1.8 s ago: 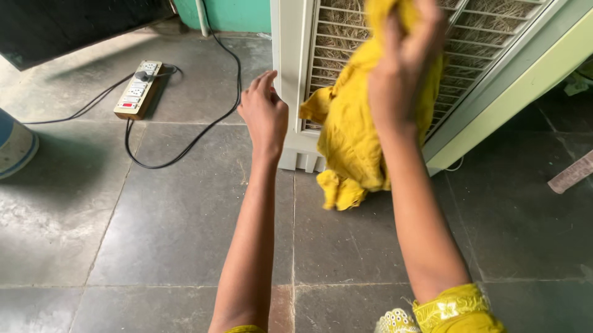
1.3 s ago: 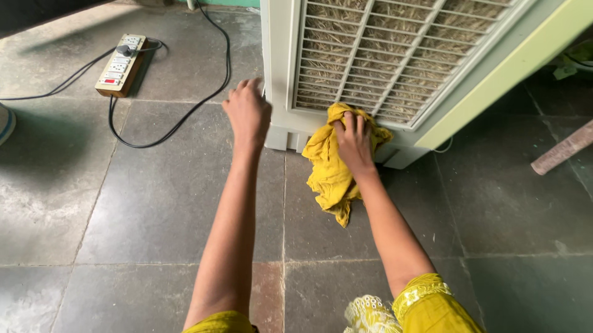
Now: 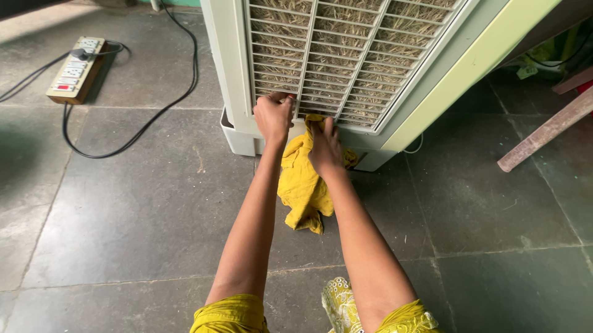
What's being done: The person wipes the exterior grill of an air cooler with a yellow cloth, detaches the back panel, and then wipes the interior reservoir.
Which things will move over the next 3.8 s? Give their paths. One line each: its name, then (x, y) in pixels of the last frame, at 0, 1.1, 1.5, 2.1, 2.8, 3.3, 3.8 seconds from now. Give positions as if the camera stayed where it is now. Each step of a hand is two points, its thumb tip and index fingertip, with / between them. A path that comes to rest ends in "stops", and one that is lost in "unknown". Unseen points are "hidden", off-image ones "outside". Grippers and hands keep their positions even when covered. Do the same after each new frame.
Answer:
yellow cloth: (304, 180) (302, 179) (303, 179) (304, 180) (310, 179) (292, 152) (275, 178)
left hand: (290, 96)/(288, 96) (279, 108)/(278, 107) (283, 110)/(278, 106) (281, 110)/(281, 112) (281, 122)/(277, 123) (231, 111)/(231, 106) (219, 109)/(218, 104)
right hand: (318, 150)/(313, 120) (313, 150)/(312, 121) (314, 149)/(311, 121) (314, 150)/(311, 122) (325, 139)/(321, 119) (309, 112)/(301, 93) (296, 131)/(290, 114)

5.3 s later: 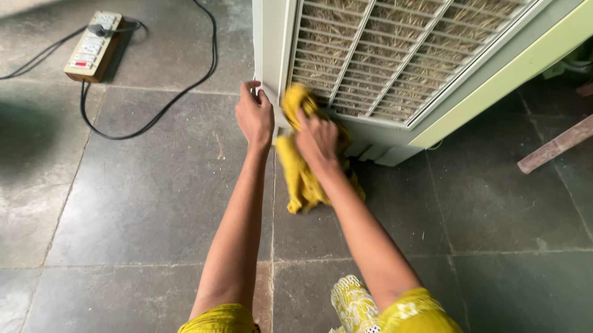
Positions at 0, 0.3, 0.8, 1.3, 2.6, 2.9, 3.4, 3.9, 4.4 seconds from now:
yellow cloth: (301, 157) (302, 164) (304, 161) (313, 162) (356, 185) (363, 185) (353, 180) (359, 180) (386, 184)
left hand: (259, 92)/(255, 85) (248, 88)/(245, 81) (272, 91)/(264, 82) (266, 97)/(260, 86) (307, 116)/(315, 84) stops
right hand: (311, 131)/(304, 113) (322, 133)/(323, 112) (330, 130)/(327, 108) (346, 142)/(346, 119) (379, 152)/(381, 127) (380, 149)/(394, 130) (378, 148)/(383, 125) (398, 150)/(399, 137) (425, 150)/(424, 119)

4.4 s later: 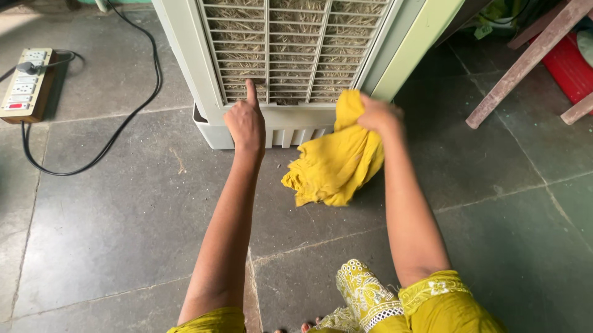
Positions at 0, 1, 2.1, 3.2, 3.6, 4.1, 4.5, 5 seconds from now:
yellow cloth: (338, 159) (329, 161) (338, 142) (350, 139) (379, 129) (351, 122) (305, 135) (307, 124)
white air cooler with straw pads: (296, 60) (296, 60) (304, 27) (287, 26) (309, 51) (308, 40) (314, 9) (338, 9)
left hand: (246, 110)/(246, 80) (236, 112)/(244, 79) (189, 61)/(182, 70) (260, 104)/(248, 109) (316, 106)/(306, 89) (305, 105)/(303, 98) (260, 125)/(267, 112) (273, 137)/(275, 112)
right hand: (364, 120)/(358, 93) (352, 135)/(348, 109) (371, 95)/(389, 44) (389, 91)/(415, 47) (413, 82)/(422, 45) (395, 55)/(414, 9) (320, 40)/outside (337, 56)/(364, 6)

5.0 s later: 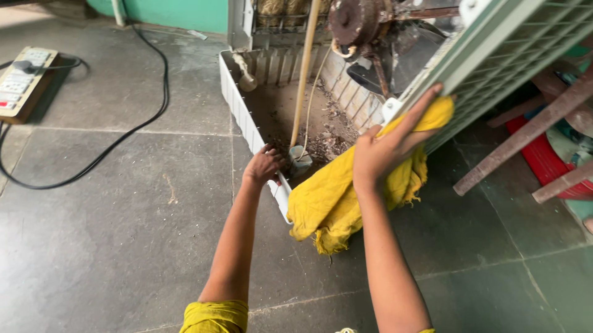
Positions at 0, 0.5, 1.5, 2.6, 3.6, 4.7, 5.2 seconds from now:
yellow cloth: (343, 194) (374, 217) (470, 225) (502, 244) (381, 178) (371, 199) (404, 213)
white air cooler with straw pads: (380, 83) (374, 88) (396, 123) (410, 140) outside stops
left hand: (278, 184)/(284, 159) (285, 187)/(284, 180) (291, 165)/(285, 157) (323, 227)/(312, 220) (337, 166)/(353, 152) (354, 170)/(371, 157) (335, 177)/(343, 165)
right hand: (383, 130)/(432, 97) (418, 152)/(481, 118) (526, 173)/(585, 152) (554, 194)/outside (483, 84)/(540, 51) (415, 142)/(437, 106) (457, 170)/(453, 149)

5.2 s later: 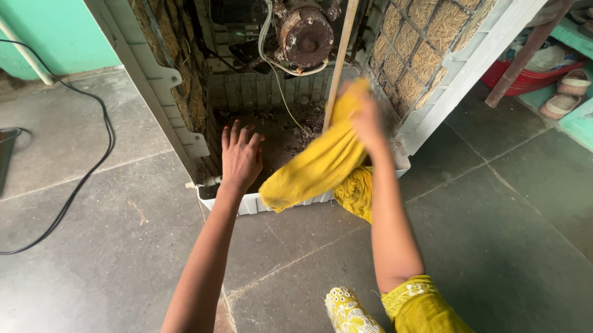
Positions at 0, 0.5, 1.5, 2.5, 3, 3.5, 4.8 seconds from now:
yellow cloth: (329, 157) (414, 134) (307, 148) (278, 171) hidden hidden (197, 206)
left hand: (258, 149)/(261, 136) (333, 186)/(337, 150) (243, 173)/(246, 171) (264, 135)/(268, 147) (30, 73)/(87, 84) (16, 79)/(71, 59) (88, 80)/(123, 76)
right hand: (356, 105)/(347, 89) (510, 41)/(551, 33) (330, 84)/(353, 72) (252, 111)/(272, 86) unknown

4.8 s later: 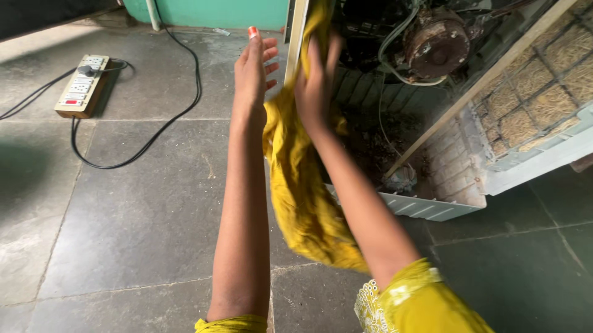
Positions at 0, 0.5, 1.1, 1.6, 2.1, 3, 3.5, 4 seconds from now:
yellow cloth: (298, 176) (290, 186) (290, 214) (326, 205) (378, 200) (415, 211) (479, 185) (551, 157)
left hand: (258, 37)/(273, 42) (297, 52)/(282, 47) (295, 54)/(283, 50) (348, 119)/(359, 103) (335, 191)/(330, 178) (360, 193)/(361, 183) (397, 201)/(402, 185) (420, 198)/(424, 191)
right hand: (303, 59)/(314, 40) (311, 121)/(307, 99) (291, 178)/(281, 164) (371, 194)/(357, 176) (426, 175)/(432, 159) (496, 195)/(508, 178) unknown

